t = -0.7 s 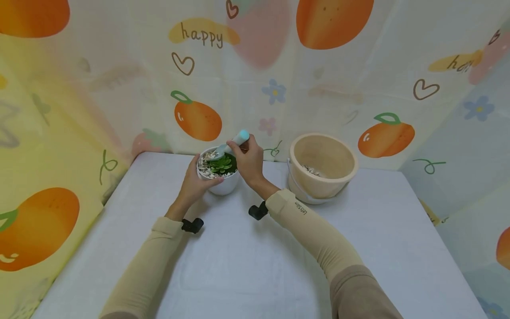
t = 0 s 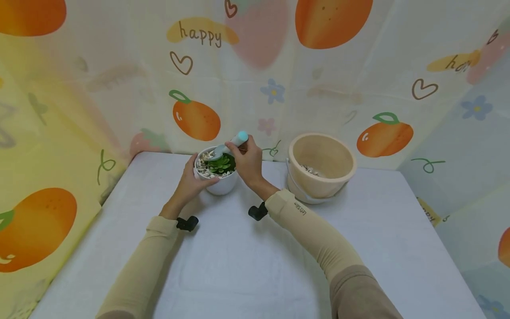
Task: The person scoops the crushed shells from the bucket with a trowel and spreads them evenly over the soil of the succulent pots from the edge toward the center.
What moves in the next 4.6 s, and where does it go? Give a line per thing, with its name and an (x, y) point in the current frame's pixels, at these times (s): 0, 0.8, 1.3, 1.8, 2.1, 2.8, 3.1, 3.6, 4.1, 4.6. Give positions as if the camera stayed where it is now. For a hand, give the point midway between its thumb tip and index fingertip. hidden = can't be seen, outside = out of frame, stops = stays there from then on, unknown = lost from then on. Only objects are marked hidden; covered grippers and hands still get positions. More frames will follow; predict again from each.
light blue garden trowel: (229, 146) (227, 146) (227, 146) (226, 148) (227, 146) (229, 143) (233, 142) (238, 143) (243, 143) (247, 144)
right hand: (225, 142) (222, 142) (223, 141) (222, 142) (223, 140) (228, 137) (233, 135) (238, 136) (244, 137) (248, 138)

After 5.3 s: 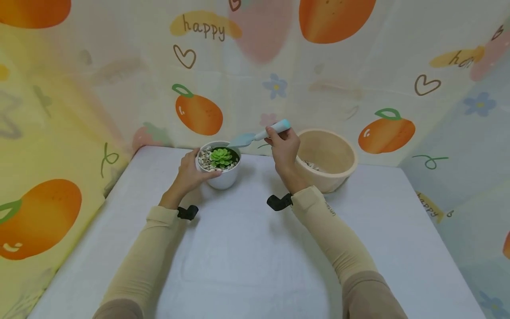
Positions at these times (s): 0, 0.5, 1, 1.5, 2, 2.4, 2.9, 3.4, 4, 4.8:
light blue garden trowel: (259, 136) (265, 134) (274, 131) (289, 124) (310, 122) (326, 127) (339, 134) (330, 149) (326, 155) (316, 151)
left hand: (206, 160) (206, 158) (212, 153) (227, 144) (249, 143) (263, 145) (273, 151) (283, 157) (294, 155) (294, 154)
right hand: (264, 127) (270, 125) (281, 122) (297, 113) (319, 111) (335, 115) (341, 123) (326, 142) (318, 149) (308, 146)

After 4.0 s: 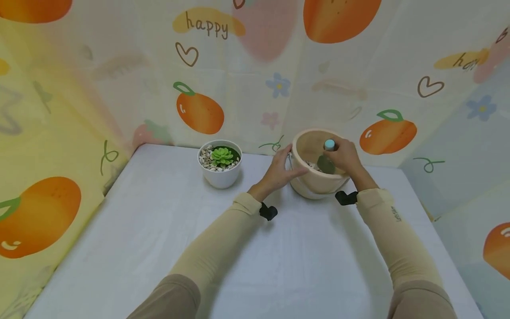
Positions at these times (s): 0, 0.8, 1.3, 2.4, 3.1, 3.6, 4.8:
light blue garden trowel: (328, 156) (318, 151) (318, 151) (322, 152) (322, 153) (329, 150) (345, 146)
right hand: (320, 150) (310, 146) (308, 145) (315, 145) (317, 145) (330, 137) (357, 133)

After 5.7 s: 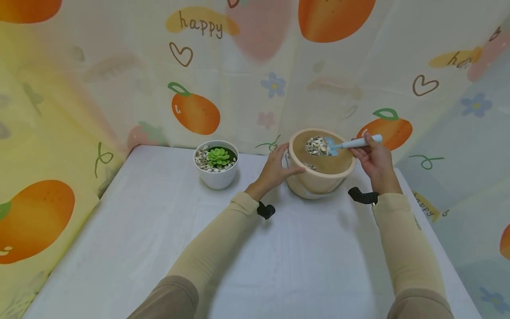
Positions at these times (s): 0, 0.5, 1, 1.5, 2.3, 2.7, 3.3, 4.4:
light blue garden trowel: (344, 145) (344, 145) (343, 145) (340, 144) (332, 138) (325, 136) (311, 135) (284, 135)
left hand: (292, 156) (292, 156) (291, 157) (288, 156) (274, 151) (266, 147) (252, 147) (224, 147)
right hand: (360, 133) (358, 134) (357, 133) (356, 132) (347, 128) (340, 125) (327, 124) (299, 123)

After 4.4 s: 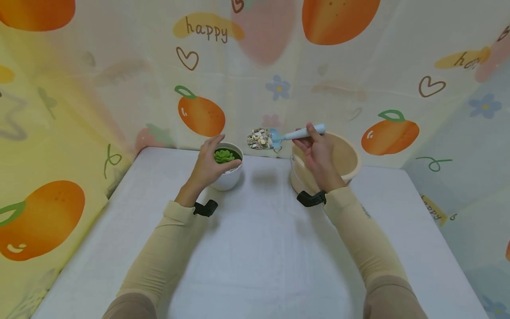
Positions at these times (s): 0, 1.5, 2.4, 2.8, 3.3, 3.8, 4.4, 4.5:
light blue garden trowel: (288, 136) (250, 143) (248, 146) stops
left hand: (229, 148) (205, 157) (206, 160) stops
right hand: (303, 125) (262, 130) (258, 135) (256, 136) (255, 137) stops

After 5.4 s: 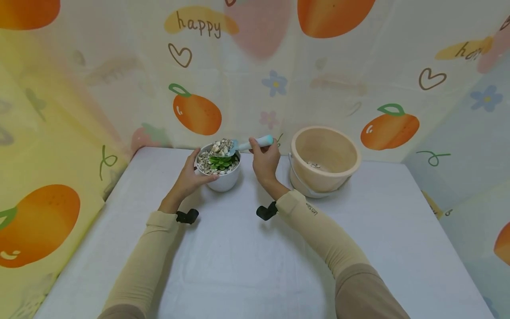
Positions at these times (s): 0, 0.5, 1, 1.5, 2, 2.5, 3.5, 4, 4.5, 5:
right hand: (249, 140) (251, 139) (249, 139) (249, 139) (247, 138) (244, 138) (241, 139) (241, 138) (238, 142) (235, 142)

